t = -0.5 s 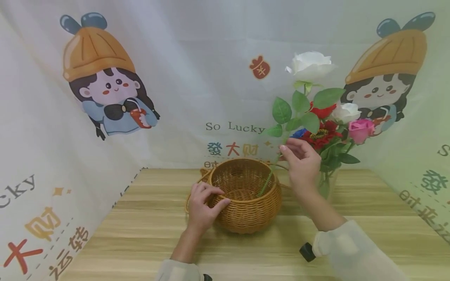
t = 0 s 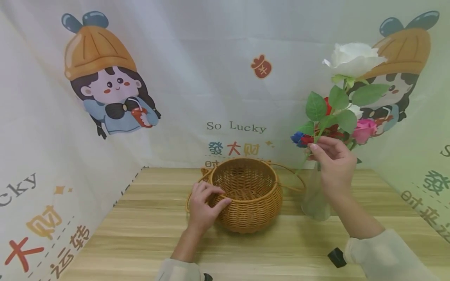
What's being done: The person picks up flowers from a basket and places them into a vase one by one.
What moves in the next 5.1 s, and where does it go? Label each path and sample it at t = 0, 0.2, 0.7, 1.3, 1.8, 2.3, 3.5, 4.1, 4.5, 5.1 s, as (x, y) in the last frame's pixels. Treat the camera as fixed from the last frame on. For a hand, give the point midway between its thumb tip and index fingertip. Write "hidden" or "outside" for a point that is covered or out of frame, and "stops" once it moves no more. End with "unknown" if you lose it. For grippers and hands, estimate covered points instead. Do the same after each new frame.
large white rose with leafy stem: (337, 108) (353, 109) (390, 98) (411, 88) (390, 106) (381, 115) (352, 125) (355, 130) (348, 130) (348, 132)
right hand: (302, 142) (315, 141) (344, 131) (356, 122) (342, 135) (336, 141) (323, 150) (328, 148) (330, 146) (332, 144)

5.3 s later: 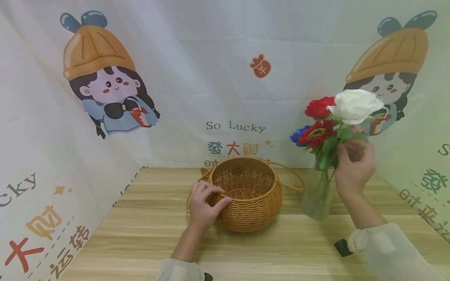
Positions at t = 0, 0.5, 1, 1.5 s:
large white rose with leafy stem: (347, 130) (343, 136) (343, 141) (345, 144)
right hand: (331, 142) (328, 150) (326, 156) (326, 157)

